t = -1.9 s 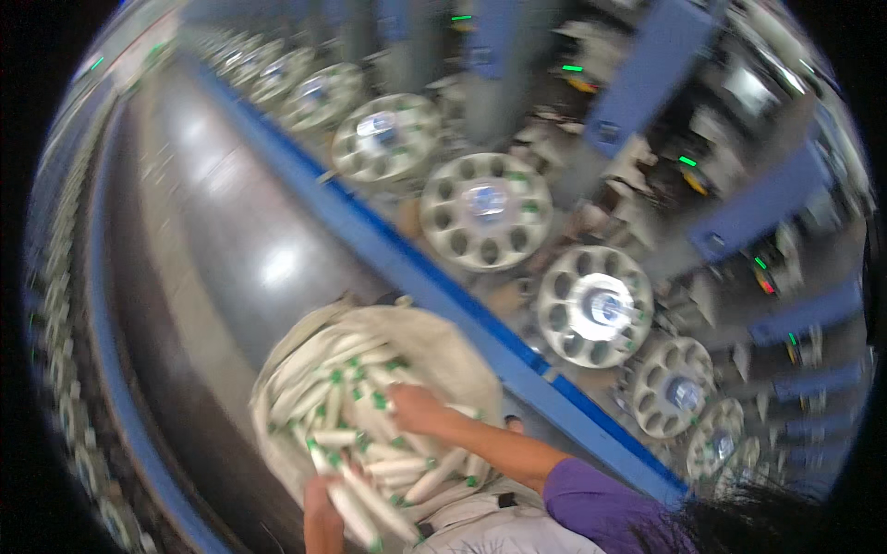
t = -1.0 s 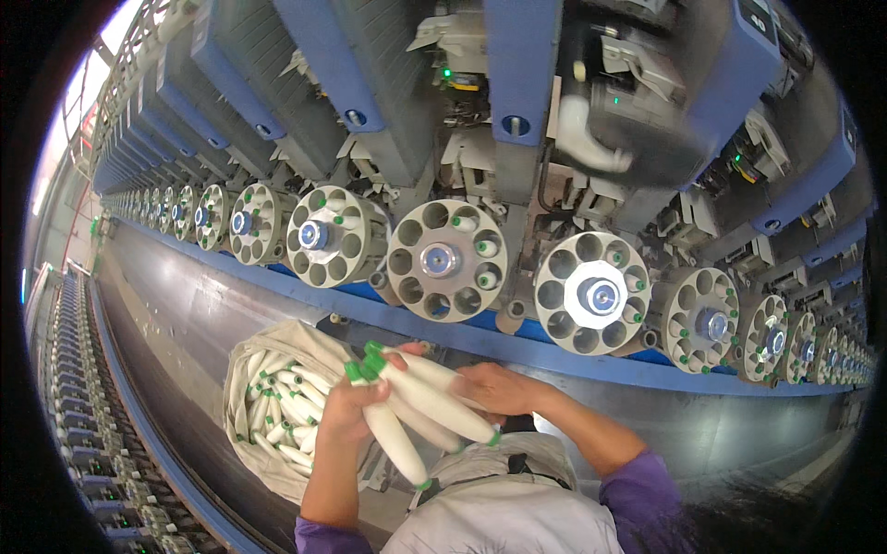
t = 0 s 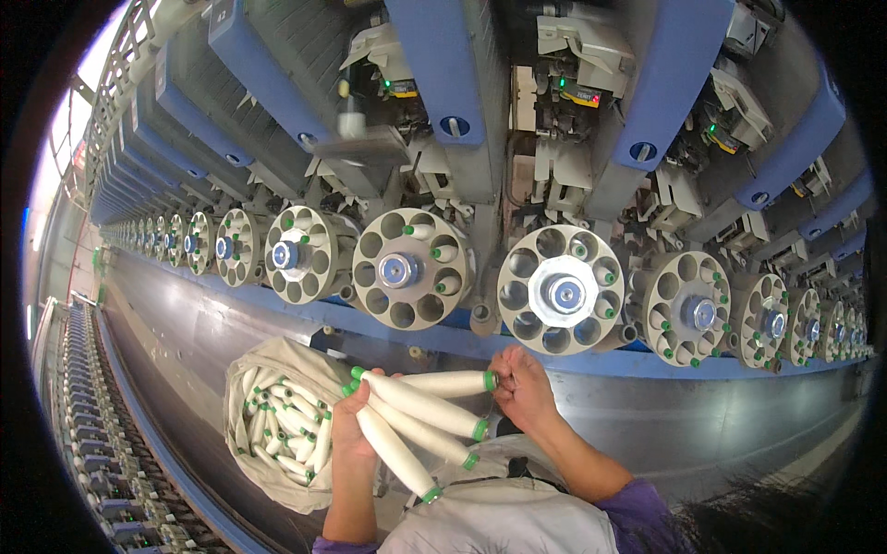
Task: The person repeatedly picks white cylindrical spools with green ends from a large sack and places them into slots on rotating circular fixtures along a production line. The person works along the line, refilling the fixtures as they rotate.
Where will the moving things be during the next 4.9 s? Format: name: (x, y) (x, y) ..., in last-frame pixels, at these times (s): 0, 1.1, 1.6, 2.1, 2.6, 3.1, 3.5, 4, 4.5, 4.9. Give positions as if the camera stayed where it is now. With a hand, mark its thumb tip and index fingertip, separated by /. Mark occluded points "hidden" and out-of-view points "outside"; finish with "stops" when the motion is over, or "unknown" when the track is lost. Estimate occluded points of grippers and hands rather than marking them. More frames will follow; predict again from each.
bunch of white spools with green ends: (416, 420) (439, 420) (532, 364) (456, 415) (449, 415) (448, 409) (493, 391) (490, 362) (349, 363) (327, 369)
left hand: (361, 380)/(374, 370) (380, 399)/(389, 388) (514, 366)/(501, 347) (404, 393)/(409, 391) (387, 386)/(403, 389) (393, 392)/(397, 389) (461, 376)/(461, 367) (426, 335)/(456, 344) (317, 351)/(331, 355) (313, 355)/(327, 348)
right hand: (510, 349)/(506, 362) (580, 360)/(573, 376) (563, 290)/(568, 282) (554, 392)/(552, 403) (522, 385)/(527, 411) (594, 306)/(589, 318) (565, 281)/(572, 276) (574, 299)/(573, 290) (374, 378)/(364, 352) (339, 373)/(341, 360)

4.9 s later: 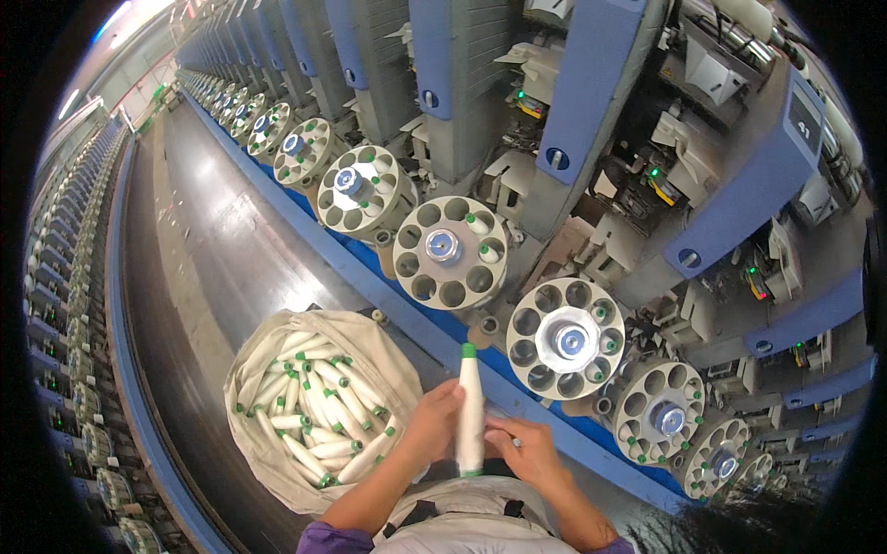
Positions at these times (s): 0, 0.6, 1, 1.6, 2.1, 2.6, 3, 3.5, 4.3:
bunch of white spools with green ends: (470, 411) (489, 449) (491, 448) (466, 431) (423, 411) (434, 413) (408, 416) (355, 451) hidden
left hand: (459, 389)/(470, 385) (491, 436)/(507, 417) (479, 427)/(502, 421) (462, 405)/(463, 410) (408, 384)/(404, 370) (426, 387)/(418, 367) (390, 384)/(389, 376) (319, 419)/(331, 417) (421, 422)/(412, 410)
right hand: (494, 426)/(494, 409) (517, 426)/(510, 398) (494, 460)/(489, 450) (577, 339)/(580, 333) (612, 432)/(608, 435) (501, 432)/(503, 425) (616, 461)/(625, 459) (520, 403)/(517, 403) (458, 393)/(451, 381)

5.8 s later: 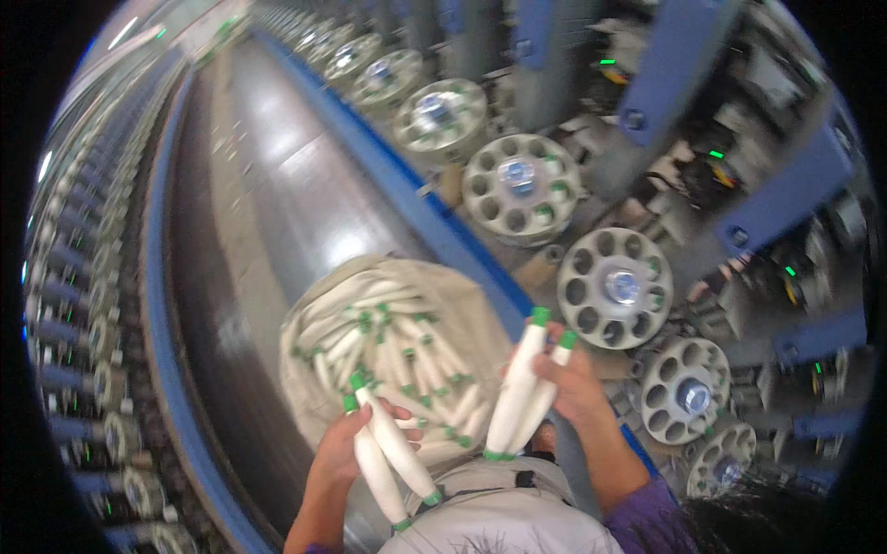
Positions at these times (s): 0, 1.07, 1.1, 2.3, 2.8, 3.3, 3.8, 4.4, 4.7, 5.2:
bunch of white spools with green ends: (389, 454) (658, 444) (655, 442) (611, 448) (633, 443) (670, 441) (628, 402) (588, 365) (607, 363) (663, 368)
left hand: (372, 410)/(389, 406) (675, 401)/(667, 386) (671, 399)/(663, 384) (601, 412)/(598, 401) (632, 428)/(632, 404) (680, 396)/(676, 389) (625, 338)/(624, 332) (579, 298)/(579, 299) (590, 298)/(588, 298) (650, 325)/(642, 310)
right hand: (526, 367)/(524, 331) (663, 466)/(654, 479) (670, 463)/(660, 475) (716, 463)/(707, 465) (687, 414)/(688, 413) (697, 420)/(687, 401) (731, 440)/(727, 441) (665, 448)/(663, 449) (672, 445)/(666, 448) (667, 428)/(643, 445)

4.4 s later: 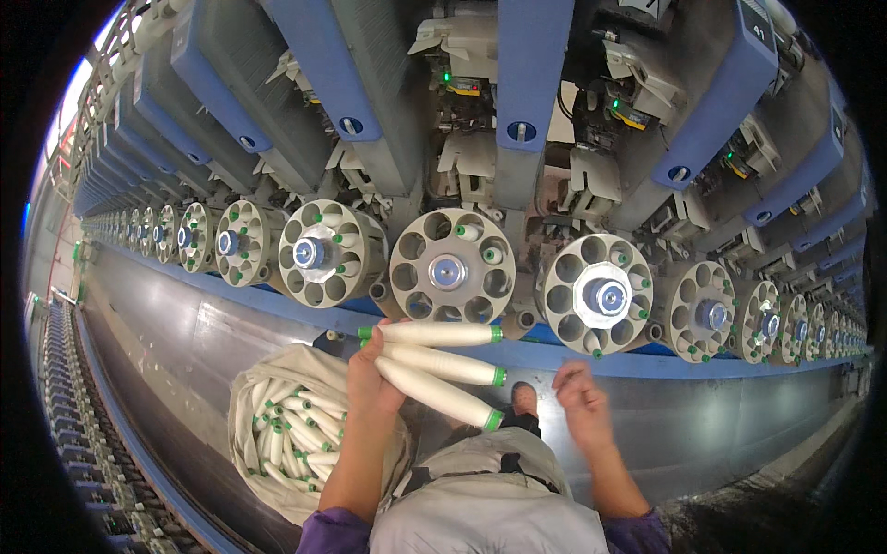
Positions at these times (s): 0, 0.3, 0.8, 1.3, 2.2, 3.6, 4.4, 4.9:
bunch of white spools with green ends: (437, 366) (454, 351) (498, 323) (495, 349) (470, 382) (513, 393) (449, 430) hidden
left hand: (378, 326)/(389, 320) (385, 320)/(396, 313) (427, 314)/(431, 296) (435, 308)/(443, 298) (414, 340)/(427, 325) (480, 359)/(498, 372) (393, 418)/(410, 418) (634, 352)/(638, 333)
right hand: (564, 386)/(565, 388) (579, 372)/(578, 377) (560, 363)/(546, 394) (684, 343)/(670, 346) (629, 355)/(623, 348) (549, 414)/(554, 420) (586, 375)/(585, 372) (642, 267)/(655, 246)

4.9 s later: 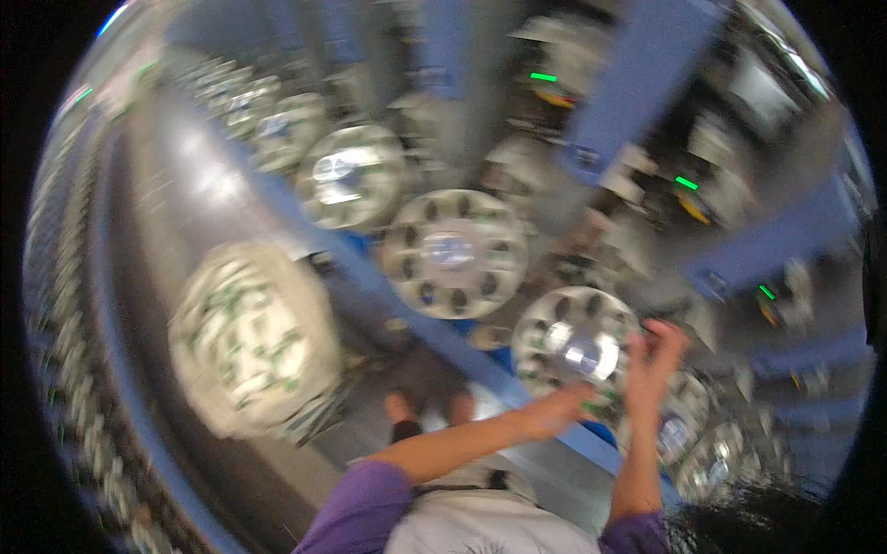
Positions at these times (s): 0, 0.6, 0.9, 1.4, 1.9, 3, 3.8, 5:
bunch of white spools with green ends: hidden hidden hidden (275, 331) (302, 324) (379, 400) (381, 398) (439, 379)
left hand: (576, 418)/(590, 402) (250, 379)/(251, 373) (282, 394)/(285, 386) (249, 353)/(249, 352) (237, 329)/(242, 323) (334, 343)/(354, 325) (322, 343)/(336, 340) (402, 330)/(422, 325)
right hand: (626, 343)/(650, 330) (315, 371)/(314, 364) (327, 398)/(305, 387) (284, 309)/(288, 300) (325, 276)/(341, 265) (485, 412)/(480, 421) (462, 423)/(455, 431) (489, 367)/(492, 344)

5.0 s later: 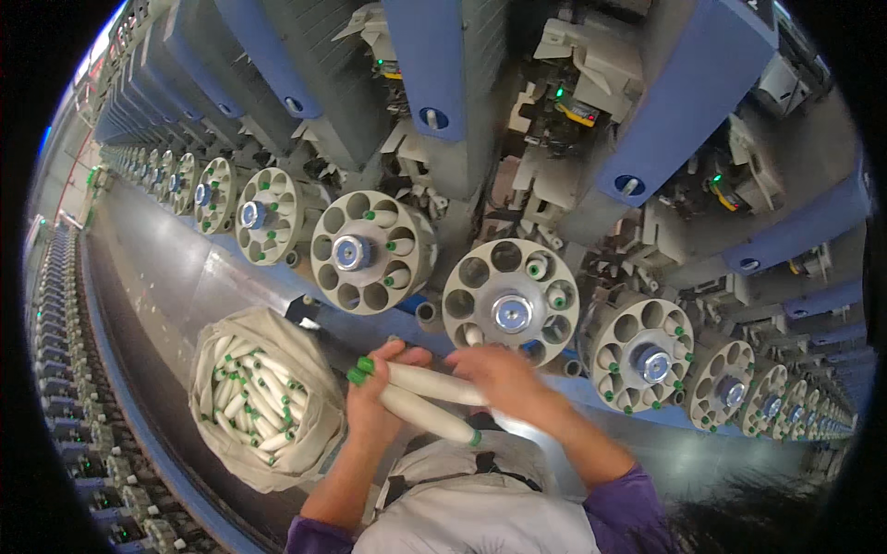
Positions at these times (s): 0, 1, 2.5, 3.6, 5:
bunch of white spools with green ends: (423, 397) (288, 374) (305, 333) hidden hidden
left hand: (375, 363)/(394, 352) (256, 335)/(263, 335) (253, 290)/(276, 291) (572, 365)/(579, 341) (236, 373)/(233, 374)
right hand: (466, 374)/(463, 352) (327, 367)/(322, 393) (504, 382)/(495, 395) (595, 355)/(604, 350) (257, 380)/(259, 340)

